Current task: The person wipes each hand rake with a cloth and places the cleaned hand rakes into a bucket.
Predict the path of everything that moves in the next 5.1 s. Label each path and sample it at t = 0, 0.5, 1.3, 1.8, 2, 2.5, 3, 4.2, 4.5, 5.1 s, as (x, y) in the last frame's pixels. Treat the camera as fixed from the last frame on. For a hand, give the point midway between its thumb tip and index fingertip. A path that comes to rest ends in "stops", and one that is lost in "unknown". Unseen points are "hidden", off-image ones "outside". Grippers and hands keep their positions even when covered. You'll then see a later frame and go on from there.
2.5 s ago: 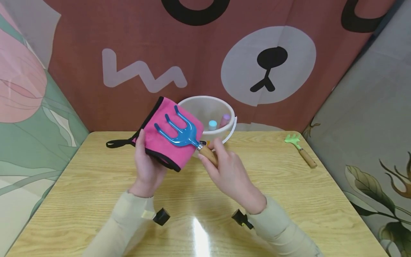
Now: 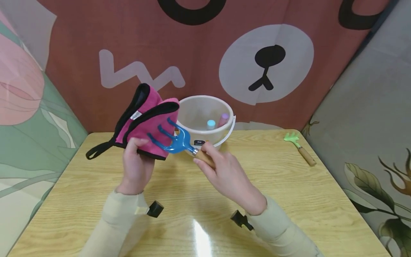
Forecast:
pink cloth with black trim: (148, 123) (153, 124) (178, 137) (167, 131) (162, 128) (145, 120) (171, 135) (153, 124) (153, 126) (142, 128)
blue hand rake with wooden handle: (187, 146) (186, 143) (186, 137) (187, 139) (186, 139) (187, 142) (188, 139) (186, 144) (185, 147) (188, 148)
left hand: (149, 137) (151, 133) (182, 146) (167, 138) (161, 136) (149, 133) (167, 146) (159, 143) (155, 138) (138, 126)
right hand: (198, 159) (196, 158) (196, 150) (197, 151) (198, 154) (199, 157) (198, 153) (197, 158) (197, 162) (201, 160)

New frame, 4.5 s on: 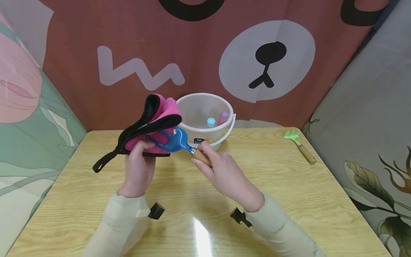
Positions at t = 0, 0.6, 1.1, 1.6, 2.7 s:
pink cloth with black trim: (153, 124) (141, 127) (122, 126) (124, 128) (130, 130)
blue hand rake with wooden handle: (185, 146) (187, 147) (214, 121) (229, 100) (227, 107)
left hand: (155, 137) (138, 125) (115, 123) (117, 125) (123, 126)
right hand: (197, 160) (201, 159) (223, 133) (243, 107) (231, 100)

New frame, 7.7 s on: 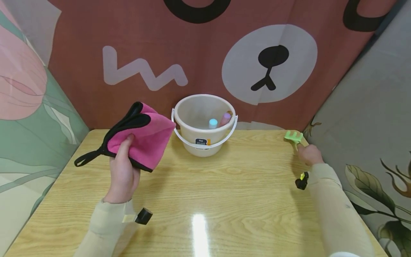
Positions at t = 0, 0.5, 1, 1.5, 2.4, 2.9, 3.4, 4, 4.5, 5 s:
green hand rake with wooden handle: hidden (293, 138) (285, 130) (281, 128) (276, 126) (273, 124) (268, 122) (262, 121) (256, 121) (251, 123)

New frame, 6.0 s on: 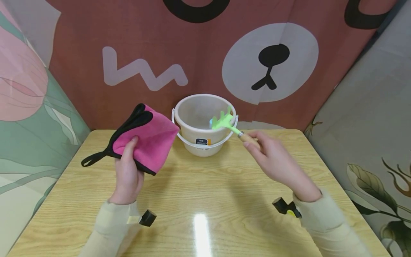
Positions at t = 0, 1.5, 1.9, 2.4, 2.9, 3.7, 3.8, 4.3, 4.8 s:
pink cloth with black trim: (146, 138) (170, 137) (181, 136) (186, 138) (187, 133) (185, 138) (185, 139) (188, 136) (188, 132)
green hand rake with wooden handle: (239, 133) (208, 153) (206, 155) (207, 155) (208, 151) (215, 146) (215, 145) (209, 149) (206, 152)
left hand: (136, 133) (172, 138) (184, 143) (192, 145) (187, 147) (183, 152) (182, 152) (188, 146) (191, 143)
right hand: (245, 141) (216, 161) (212, 163) (212, 163) (214, 157) (221, 154) (222, 152) (215, 156) (211, 158)

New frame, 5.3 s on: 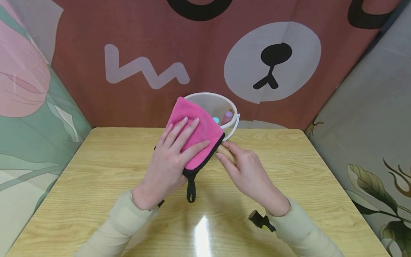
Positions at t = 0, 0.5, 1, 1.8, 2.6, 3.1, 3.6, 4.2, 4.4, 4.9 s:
pink cloth with black trim: (194, 134) (193, 132) (188, 132) (192, 137) (180, 130) (170, 132) (180, 139) (185, 143) (188, 146) (197, 152)
green hand rake with wooden handle: (220, 148) (211, 147) (211, 145) (218, 147) (210, 146) (207, 150) (204, 150) (205, 148) stops
left hand: (204, 150) (196, 144) (188, 139) (198, 150) (179, 130) (165, 127) (171, 131) (179, 140) (180, 143) (195, 163)
right hand: (217, 150) (216, 153) (218, 152) (218, 149) (216, 154) (214, 157) (212, 159) (210, 157) (211, 158) (213, 161)

